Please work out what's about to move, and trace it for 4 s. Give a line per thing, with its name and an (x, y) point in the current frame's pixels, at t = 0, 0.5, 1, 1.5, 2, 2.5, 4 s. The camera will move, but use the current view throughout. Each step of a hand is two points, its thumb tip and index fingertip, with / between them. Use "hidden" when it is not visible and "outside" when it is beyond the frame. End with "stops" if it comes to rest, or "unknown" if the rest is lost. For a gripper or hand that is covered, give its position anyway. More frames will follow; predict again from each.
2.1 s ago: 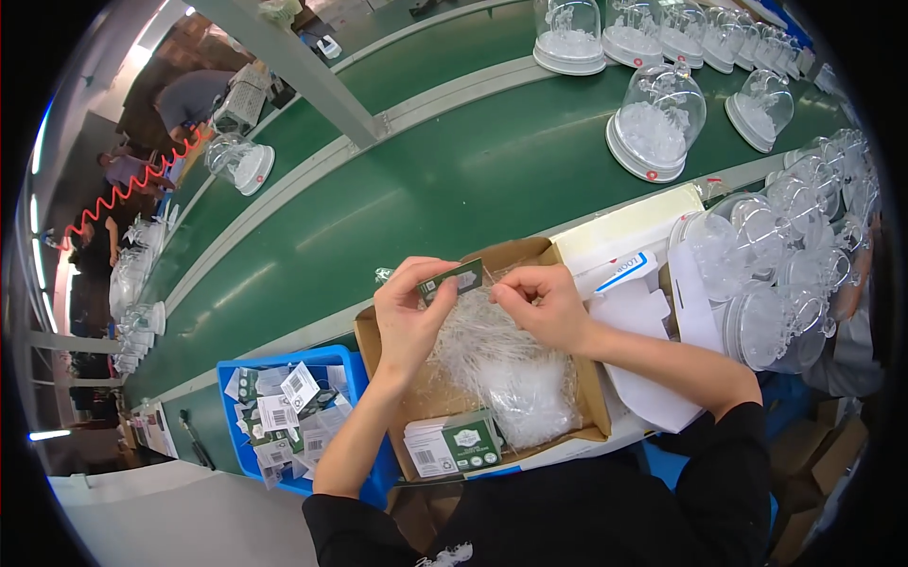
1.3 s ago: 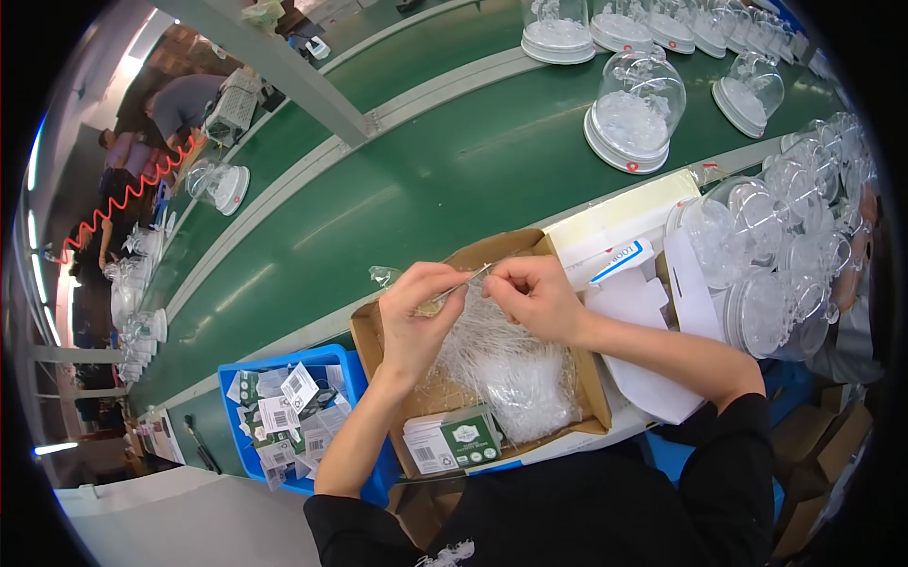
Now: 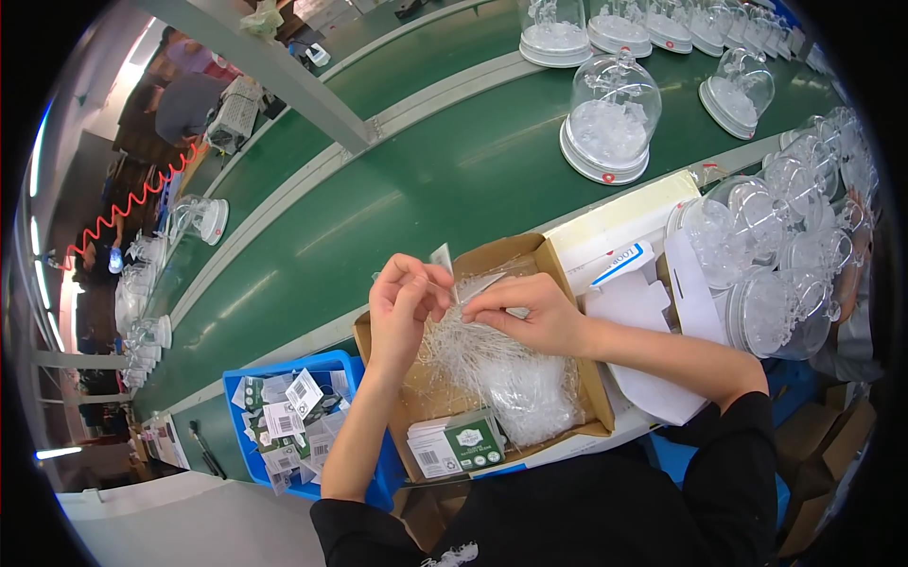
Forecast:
green and white hang tag: (444, 271) (487, 307) (483, 309) (487, 311) (489, 306) (489, 305) (481, 276)
thin clear plastic loop fastener: (460, 308) (469, 281) (473, 282) (475, 284) (474, 285) (474, 283) (454, 240)
left hand: (422, 275)/(423, 277) (455, 286)/(466, 280) (463, 285)/(454, 263) (470, 293)/(455, 260) (472, 294)/(457, 259) (469, 292)/(455, 260) (466, 270)/(442, 237)
right hand: (483, 317)/(471, 311) (495, 274)/(477, 273) (491, 279)/(478, 268) (488, 284)/(476, 279) (489, 286)/(476, 283) (487, 287)/(478, 283) (468, 228)/(459, 226)

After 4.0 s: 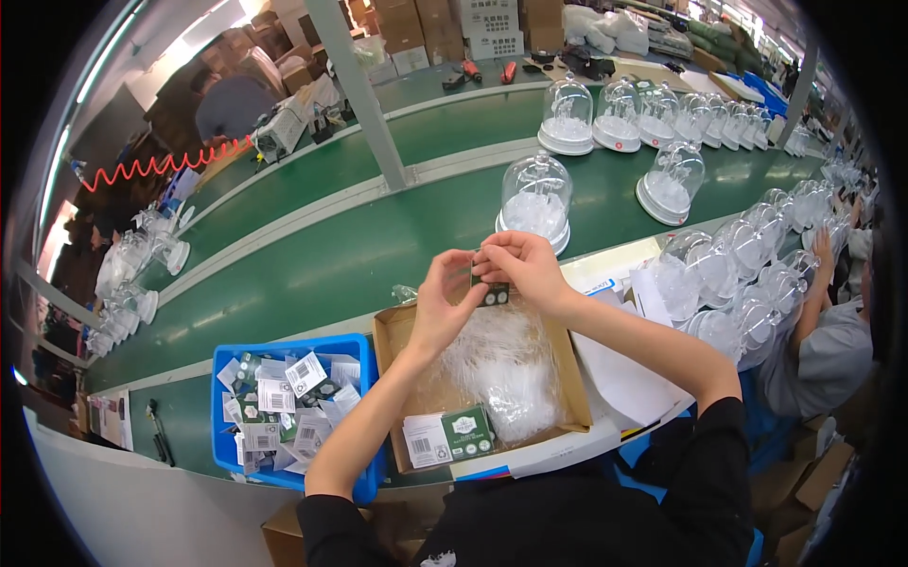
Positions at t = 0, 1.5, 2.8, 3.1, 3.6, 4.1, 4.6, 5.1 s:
green and white hang tag: (491, 288) (481, 187) (469, 196) (460, 198) (447, 202) hidden hidden hidden
thin clear plastic loop fastener: (475, 257) (503, 161) (481, 160) hidden hidden hidden hidden hidden
left hand: (480, 283)/(466, 254) (491, 165)/(491, 162) (467, 170)/(470, 151) (462, 171)/(466, 158) (449, 183)/(450, 167) (438, 188)/(442, 181) (434, 184)/(432, 180) (424, 191)/(420, 186)
right hand: (489, 248)/(481, 247) (517, 160)/(518, 159) (491, 167)/(492, 167) (487, 165)/(490, 163) (472, 171)/(475, 171) (445, 186)/(445, 183) (451, 181)/(455, 179) (435, 190)/(439, 190)

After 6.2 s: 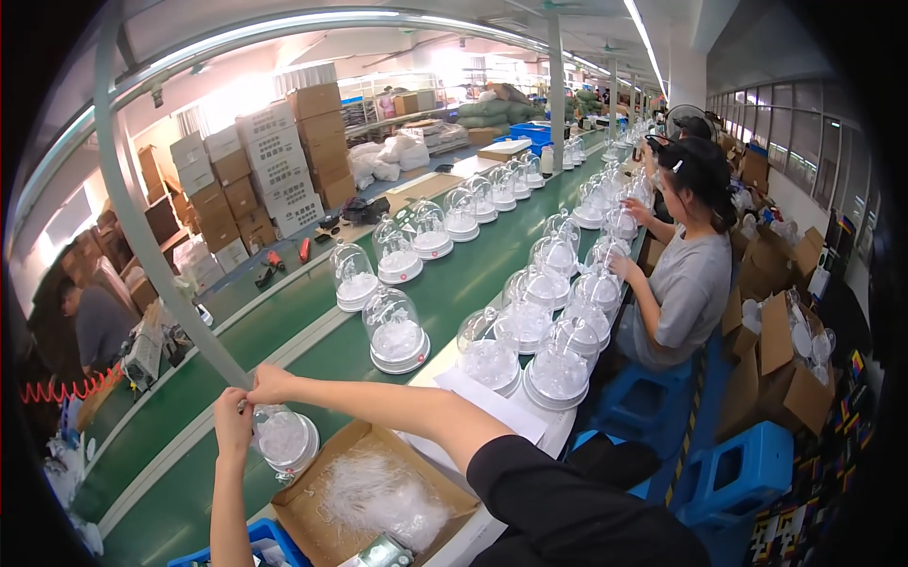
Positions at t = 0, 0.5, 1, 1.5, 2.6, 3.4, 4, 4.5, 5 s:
clear dome ornament with white base: (282, 435) (282, 435) (282, 435) (282, 435) (233, 460) (192, 382) (189, 381) (177, 390) (177, 390)
left hand: (251, 402)/(249, 396) (243, 407)/(240, 400) (253, 403)/(251, 400) (244, 407)/(242, 403) (228, 426)/(224, 417) (168, 372)/(161, 373) (212, 396)/(191, 374) (364, 544)/(351, 530) (385, 547)/(378, 536)
right hand: (253, 397)/(269, 400) (247, 401)/(256, 399) (254, 399)/(267, 402) (248, 398)/(261, 401) (337, 492)/(337, 487) (419, 521)/(425, 514) (412, 507)/(415, 500) (400, 475)/(396, 478) (399, 474)/(386, 474)

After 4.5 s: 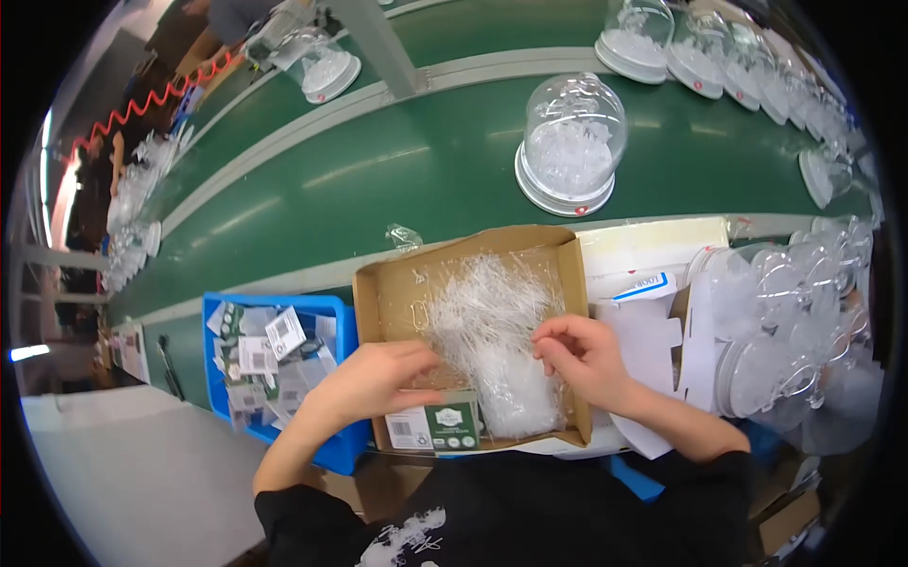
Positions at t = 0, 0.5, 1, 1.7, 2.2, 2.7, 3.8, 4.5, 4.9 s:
green and white hang tag: (433, 424) (439, 408) (436, 419) (438, 389) (431, 358) (461, 331) (425, 332) (462, 341) (468, 332)
thin clear plastic loop fastener: (533, 340) (535, 327) (475, 340) (474, 336) (477, 336) (480, 335) (483, 335) (468, 345) (468, 348)
left hand: (438, 395)/(436, 366) (458, 400)/(461, 378) (458, 399)/(462, 385) (447, 362)/(445, 357) (422, 328)/(420, 305) (441, 339)/(441, 309) (426, 337)/(439, 314) (452, 356)/(462, 333) (451, 355)/(470, 330)
right hand: (545, 343)/(538, 340) (546, 340)/(531, 328) (482, 339)/(473, 337) (482, 330)/(477, 334) (481, 336)/(473, 339) (485, 334)/(476, 335) (490, 341)/(485, 335) (476, 349)/(469, 354) (473, 350)/(470, 357)

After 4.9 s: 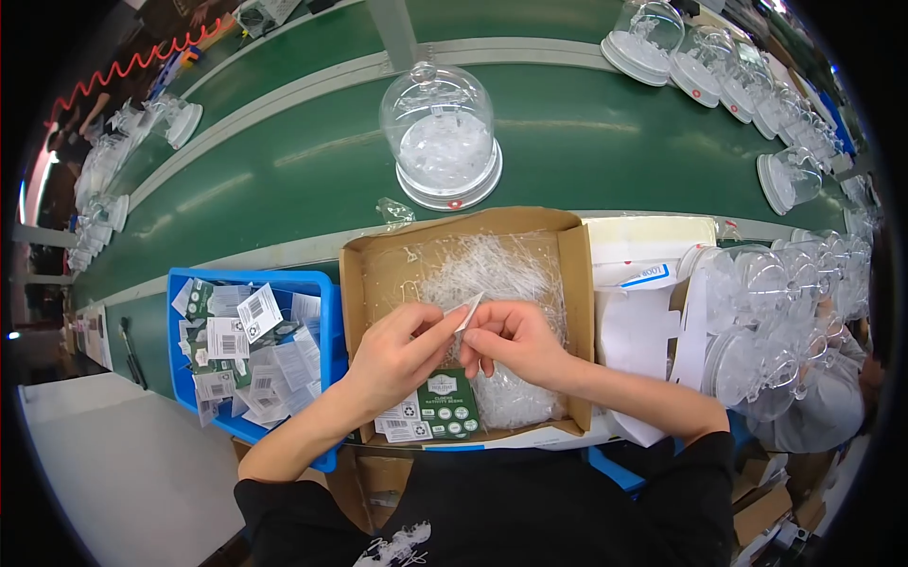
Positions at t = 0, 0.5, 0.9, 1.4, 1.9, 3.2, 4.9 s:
green and white hang tag: (465, 316) (471, 315) (466, 321) (467, 327) (481, 308) (445, 338) (424, 317)
thin clear plastic loop fastener: (463, 333) (468, 333) (460, 347) (456, 352) hidden (428, 295) (424, 303)
left hand: (443, 340)/(467, 313) (450, 354)/(471, 316) (452, 359)/(450, 345) (450, 349)/(448, 351) (451, 332)/(451, 327) (406, 302)/(431, 293) (415, 317)/(409, 288)
right hand: (469, 335)/(464, 343) (473, 320)/(473, 324) (468, 336)/(488, 329) (466, 353)/(487, 343) (489, 319)/(496, 320) (450, 316)/(429, 310) (441, 309)/(436, 295)

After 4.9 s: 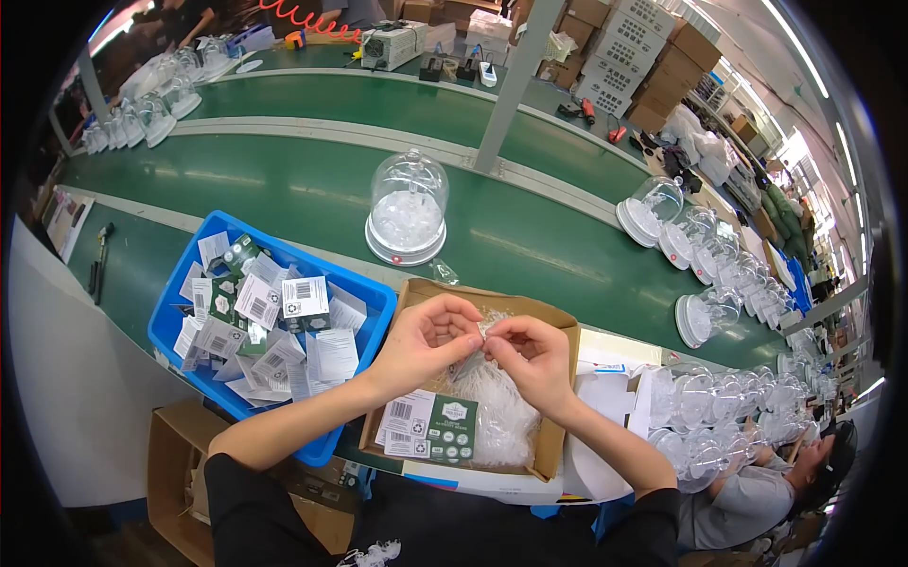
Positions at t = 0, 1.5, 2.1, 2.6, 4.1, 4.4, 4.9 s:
clear dome ornament with white base: (407, 208) (407, 208) (407, 208) (407, 208) (377, 117) (454, 70) (452, 72)
green and white hang tag: (478, 344) (367, 168) (353, 182) (312, 157) hidden hidden hidden
thin clear plastic loop fastener: (482, 335) (387, 145) (378, 152) hidden hidden hidden hidden
left hand: (478, 340)/(477, 320) (369, 155)/(369, 144) (360, 158)/(361, 148) (368, 163)/(370, 155) (371, 97)/(367, 97) (410, 85)/(412, 75) (430, 122)/(432, 108)
right hand: (491, 343)/(488, 333) (396, 148)/(402, 148) (385, 155)/(390, 157) (378, 154)/(380, 164) (527, 286)/(556, 243) (519, 289)/(551, 245) (508, 288)/(542, 243)

